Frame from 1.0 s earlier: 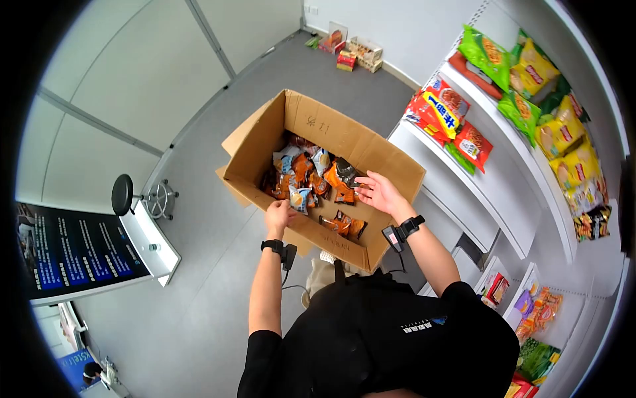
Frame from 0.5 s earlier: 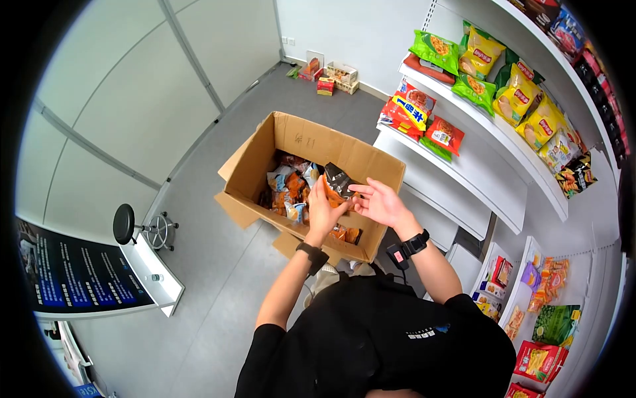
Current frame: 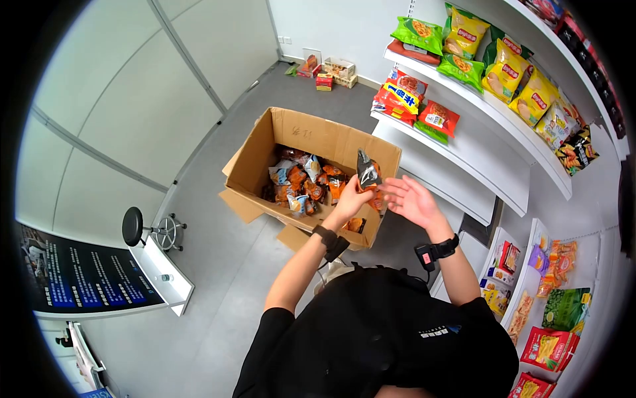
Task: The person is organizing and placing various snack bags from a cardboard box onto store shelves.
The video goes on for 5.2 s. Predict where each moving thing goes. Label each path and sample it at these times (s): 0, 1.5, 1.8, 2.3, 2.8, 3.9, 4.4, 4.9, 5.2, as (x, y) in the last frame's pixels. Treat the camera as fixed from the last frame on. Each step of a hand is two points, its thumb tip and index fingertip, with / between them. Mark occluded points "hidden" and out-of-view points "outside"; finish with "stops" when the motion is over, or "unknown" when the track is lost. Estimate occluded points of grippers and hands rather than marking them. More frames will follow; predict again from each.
orange and black snack bag: (369, 178) (503, 230) (507, 210) (515, 199) (523, 197) (524, 192) stops
left hand: (374, 192)/(371, 178) (506, 203)/(506, 213) (507, 183)/(508, 195) (508, 183)/(503, 188) (510, 177)/(503, 180) (495, 188)/(488, 191) (445, 193)/(441, 195) (371, 205)/(374, 206) (328, 214)/(329, 216)
right hand: (407, 177)/(389, 181) (515, 247)/(510, 243) (521, 231)/(516, 229) (523, 220)/(520, 219) (526, 211)/(525, 211) (531, 213)/(525, 215) (508, 216)/(505, 217) (479, 197)/(474, 198) (455, 178)/(449, 180)

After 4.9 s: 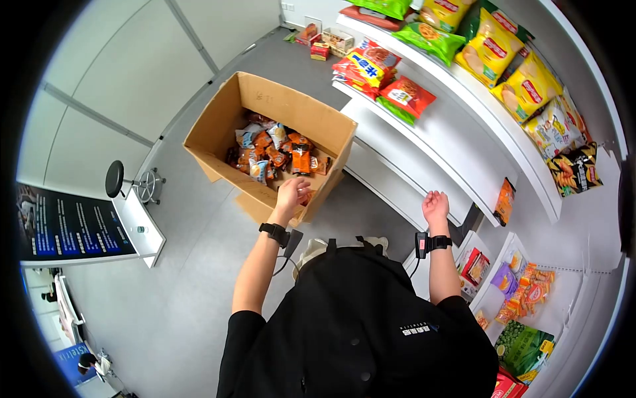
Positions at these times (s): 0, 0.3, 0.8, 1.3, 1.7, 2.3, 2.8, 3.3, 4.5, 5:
orange and black snack bag: (300, 159) (300, 159) (300, 159) (300, 159) (300, 159) (298, 159) (292, 159) (266, 144) (293, 143) (397, 157)
left hand: (300, 178)/(304, 179) (260, 182)/(264, 183) (239, 172)/(243, 175) (237, 170)/(243, 173) (234, 168)/(242, 172) (234, 172)/(243, 175) (234, 170)/(243, 173) (237, 169)/(243, 171) (300, 149)/(304, 144) (389, 142)/(397, 148)
right hand: (442, 192)/(435, 192) (410, 163)/(402, 165) (347, 118)/(339, 123) (300, 127)/(298, 134) (300, 145)/(303, 153) (299, 150)/(303, 153) (296, 157)/(296, 156) (278, 144)/(277, 144) (331, 157)/(326, 163) (418, 179)/(404, 174)

